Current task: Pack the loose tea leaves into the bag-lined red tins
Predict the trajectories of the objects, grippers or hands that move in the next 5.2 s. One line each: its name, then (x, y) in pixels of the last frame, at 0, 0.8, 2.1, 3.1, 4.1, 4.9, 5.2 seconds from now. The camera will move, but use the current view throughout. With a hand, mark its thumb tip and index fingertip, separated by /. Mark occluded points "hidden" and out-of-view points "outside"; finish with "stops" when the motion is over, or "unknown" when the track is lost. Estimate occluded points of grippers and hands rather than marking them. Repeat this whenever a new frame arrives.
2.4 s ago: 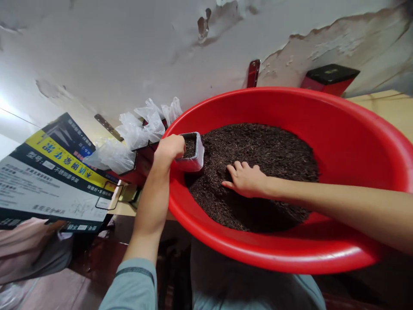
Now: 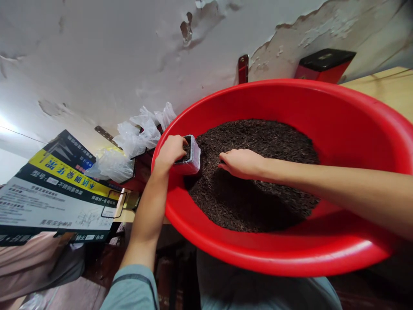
left hand: (183, 153)/(188, 146) (182, 147)/(189, 144) (184, 143)/(184, 132) (185, 145)/(187, 141) (179, 146)/(182, 142) (168, 135)/(175, 133) (168, 135)/(175, 132)
right hand: (220, 166)/(225, 165) (218, 166)/(223, 166) (211, 145)/(212, 136) (229, 155)/(232, 151) (221, 153)/(223, 147) (171, 136)/(173, 135) (177, 148)/(173, 145)

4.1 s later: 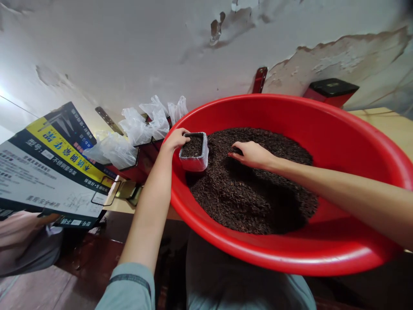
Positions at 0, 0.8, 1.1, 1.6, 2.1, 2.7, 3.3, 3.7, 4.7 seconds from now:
left hand: (188, 140)/(191, 137) (179, 127)/(186, 126) (179, 127)/(186, 126) (212, 131)/(202, 126) (214, 133)/(202, 126) (210, 125)/(202, 137) (209, 122)/(203, 135) (195, 108)/(203, 122) (170, 109)/(184, 121)
right hand: (229, 154)/(231, 149) (184, 129)/(185, 127) (188, 141)/(184, 138) (237, 158)/(239, 146) (233, 165)/(239, 160) (234, 164)/(238, 163) (234, 163)/(237, 163) (232, 146)/(235, 150) (187, 146)/(188, 141)

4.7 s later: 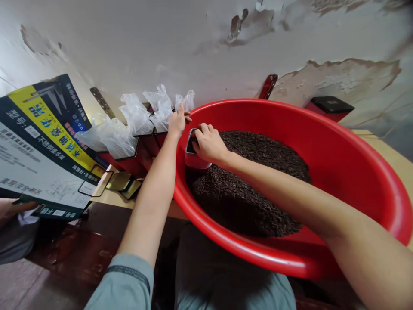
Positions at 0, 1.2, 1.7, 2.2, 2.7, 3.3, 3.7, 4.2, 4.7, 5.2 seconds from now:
left hand: (179, 100)/(191, 115) (227, 131)/(218, 123) (219, 119)/(218, 119) (195, 97)/(202, 102) (174, 102)/(192, 107) (182, 98)/(194, 108) (208, 123)/(196, 119) (209, 119)/(198, 113) (205, 119)/(192, 113) (214, 125)/(204, 116)
right hand: (193, 142)/(193, 136) (242, 153)/(247, 151) (239, 148)/(242, 155) (195, 124)/(195, 126) (188, 128)/(187, 131) (196, 114)/(193, 118) (235, 159)/(236, 150) (234, 164)/(239, 162) (236, 155)/(240, 160) (243, 147)/(247, 153)

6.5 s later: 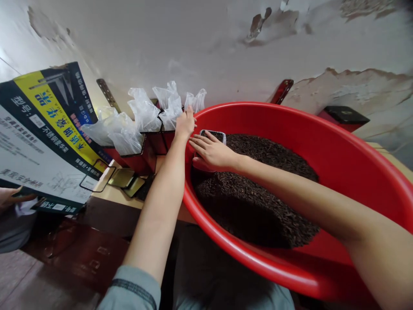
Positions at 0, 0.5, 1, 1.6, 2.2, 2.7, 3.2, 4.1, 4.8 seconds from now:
red tea tin: (206, 160) (206, 160) (206, 160) (209, 154) (216, 157) (240, 157) (267, 166) (259, 169) (259, 169)
translucent plastic liner bag: (218, 138) (218, 138) (218, 138) (220, 151) (228, 153) (256, 151) (286, 163) (274, 161) (278, 146)
left hand: (188, 102)/(195, 112) (190, 103)/(197, 114) (224, 124)/(215, 118) (227, 149)/(200, 125) (219, 160)/(213, 116) (244, 158)/(251, 99) (279, 173)/(280, 114) (256, 137)/(245, 154) (255, 126)/(250, 106)
right hand: (192, 157)/(188, 143) (190, 150)/(188, 135) (253, 173)/(250, 166) (249, 177)/(250, 172) (254, 177)/(252, 177) (272, 157)/(274, 158) (296, 126)/(288, 134) (287, 130)/(272, 153) (305, 126)/(294, 130)

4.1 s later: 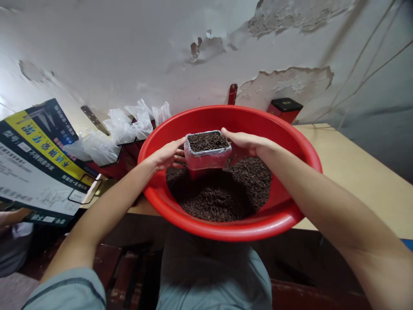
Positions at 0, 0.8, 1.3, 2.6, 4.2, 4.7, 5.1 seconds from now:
red tea tin: (207, 158) (207, 158) (207, 158) (207, 158) hidden (202, 166) (207, 171)
translucent plastic liner bag: (208, 151) (205, 139) (206, 133) (202, 135) (197, 135) (200, 156) (198, 163)
left hand: (191, 135)/(191, 149) (185, 128)/(183, 114) (182, 126)/(181, 124) (183, 129)/(182, 122) unknown
right hand: (219, 127)/(215, 145) (223, 122)/(223, 126) (233, 106)/(232, 99) (221, 125)/(224, 118) (197, 138)/(199, 138) (189, 151)/(175, 141) (182, 164)/(183, 166)

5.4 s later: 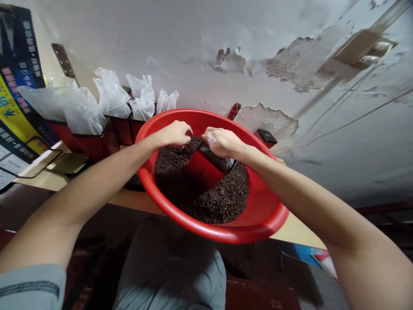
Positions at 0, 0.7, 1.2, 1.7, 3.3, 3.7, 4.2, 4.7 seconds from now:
red tea tin: (212, 166) (206, 167) (202, 168) (200, 167) (187, 184) (187, 184) (187, 184) (194, 172)
translucent plastic liner bag: (214, 149) (206, 153) (207, 158) (203, 157) (172, 163) hidden hidden hidden
black tin lid: (134, 183) hidden hidden hidden (125, 157) (193, 163) (202, 153) (192, 154)
left hand: (189, 142)/(193, 139) (195, 168)/(207, 149) (199, 166)/(221, 145) (194, 162)/(204, 141) (132, 165)/(125, 150) (187, 177)/(215, 148) (203, 179)/(221, 142) (198, 175)/(210, 138)
right hand: (202, 135)/(203, 144) (208, 142)/(207, 130) (206, 167)/(198, 141) (211, 167)/(202, 143) (181, 175)/(165, 156) (184, 178)/(177, 169) (201, 173)/(194, 169) (208, 171)/(203, 166)

